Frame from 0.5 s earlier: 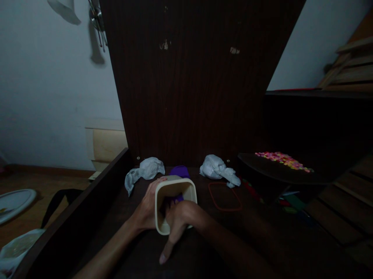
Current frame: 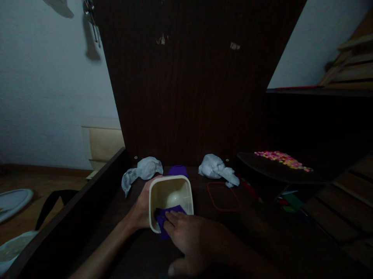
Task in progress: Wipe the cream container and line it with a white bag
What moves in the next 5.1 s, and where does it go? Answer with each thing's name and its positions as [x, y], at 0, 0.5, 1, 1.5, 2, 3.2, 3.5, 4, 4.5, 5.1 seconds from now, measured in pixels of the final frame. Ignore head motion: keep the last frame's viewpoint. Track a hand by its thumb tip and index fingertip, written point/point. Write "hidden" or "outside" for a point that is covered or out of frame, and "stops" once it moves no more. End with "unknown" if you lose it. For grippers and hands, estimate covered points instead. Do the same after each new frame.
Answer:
cream square container: [171, 202] [179, 191] [174, 203] [175, 205] [174, 205] [176, 208] [175, 206] [174, 207] [173, 207] [176, 210]
purple wiping cloth: [168, 218] [166, 212] [158, 214] [165, 220] [171, 225] [167, 218] [169, 219] [174, 223] [168, 209] [177, 213]
left hand: [166, 216]/[161, 182] [165, 207]/[159, 181] [166, 207]/[159, 184] [168, 214]/[160, 188] [167, 214]/[161, 186] [170, 218]/[166, 190] [168, 213]/[163, 188] [168, 216]/[162, 186] [165, 211]/[161, 186] [169, 220]/[166, 190]
right hand: [168, 271]/[161, 223] [176, 227]/[165, 213] [159, 224]/[153, 225] [148, 259]/[150, 224] outside/[163, 224] [170, 273]/[167, 211] [145, 262]/[158, 227] outside/[168, 217] [151, 272]/[151, 221] [167, 267]/[167, 216]

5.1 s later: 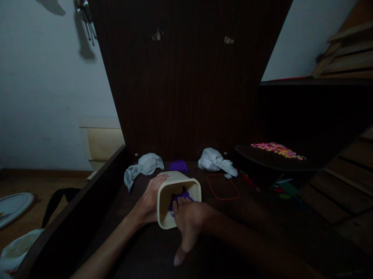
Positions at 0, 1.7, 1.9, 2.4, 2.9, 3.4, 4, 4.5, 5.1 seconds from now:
purple wiping cloth: [180, 201] [181, 161] [177, 160] [177, 163] [173, 157] stops
white plastic bag: [145, 166] [145, 166] [145, 166] [145, 166] [145, 166] [145, 166] [146, 166] [176, 148] [177, 132]
left hand: [172, 210]/[168, 181] [174, 239]/[171, 182] [174, 242]/[169, 182] [176, 231]/[171, 181] [180, 218]/[169, 177] [175, 224]/[167, 179] [174, 223]/[167, 178] [173, 220]/[164, 173] [154, 174]/[146, 148]
right hand: [172, 252]/[170, 207] [183, 158]/[183, 161] [177, 155]/[177, 157] [182, 161]/[182, 158] [186, 164]/[183, 167] [162, 166]/[162, 159] [157, 157]/[160, 159] [181, 125]/[181, 131] [190, 96]/[175, 99]

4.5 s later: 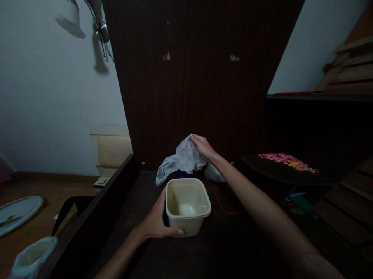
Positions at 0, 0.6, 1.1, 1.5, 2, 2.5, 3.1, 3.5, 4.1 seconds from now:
white plastic bag: [184, 159] [188, 149] [180, 174] [176, 171] [189, 188] [187, 200] [173, 206] [168, 208] [180, 217]
left hand: [181, 235]/[171, 184] [164, 188]/[155, 161] [169, 151]/[171, 146] [164, 144]/[159, 149] [166, 186]/[162, 186] [167, 217]/[169, 202] [160, 217]/[163, 229] [154, 221]/[149, 255] [177, 233]/[179, 244]
right hand: [188, 136]/[188, 142] [200, 115]/[184, 114] [188, 164]/[185, 143] [198, 162]/[201, 163] [220, 173]/[219, 176] unknown

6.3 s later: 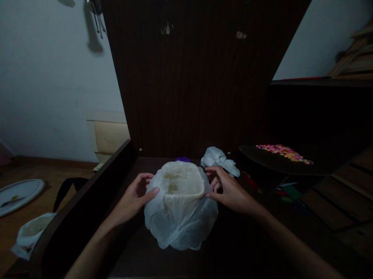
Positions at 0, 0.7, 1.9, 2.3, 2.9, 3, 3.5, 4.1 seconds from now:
white plastic bag: [181, 203] [181, 200] [178, 200] [178, 209] [175, 209] [175, 208] [179, 208] [174, 208]
left hand: [158, 189]/[155, 180] [155, 212]/[154, 172] [159, 186]/[155, 195] [159, 199]/[151, 210] [158, 194]/[147, 203] [161, 197]/[152, 192] [161, 204]/[157, 213] [169, 198]/[175, 192]
right hand: [206, 195]/[203, 173] [208, 173]/[198, 172] unknown

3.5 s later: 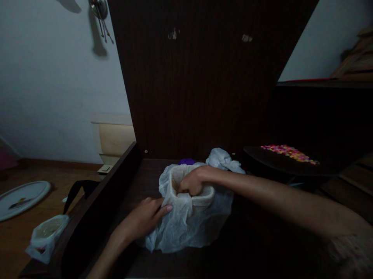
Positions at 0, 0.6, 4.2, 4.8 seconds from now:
left hand: [171, 206]/[166, 215] [181, 201]/[185, 195] [176, 178]/[184, 169] [176, 178]/[185, 168]
right hand: [191, 199]/[190, 200] [204, 205]/[202, 203] unknown

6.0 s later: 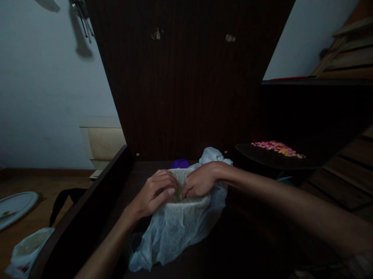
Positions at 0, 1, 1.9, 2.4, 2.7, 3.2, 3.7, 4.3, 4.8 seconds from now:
white plastic bag: [180, 216] [178, 215] [186, 219] [189, 221] [185, 211] stops
red-brown square rim ring: hidden hidden hidden [225, 187] [225, 187] [225, 187] [217, 170] [182, 186] [183, 187]
left hand: [174, 191]/[179, 194] [188, 212]/[175, 209] [192, 176]/[197, 169] [190, 171]/[193, 166] [179, 218]/[168, 173] [155, 219]/[158, 192] [159, 210]/[164, 201] [157, 219]/[163, 196] [168, 205]/[162, 168]
right hand: [191, 195]/[185, 204] [176, 190]/[174, 192] [196, 171]/[187, 169] unknown

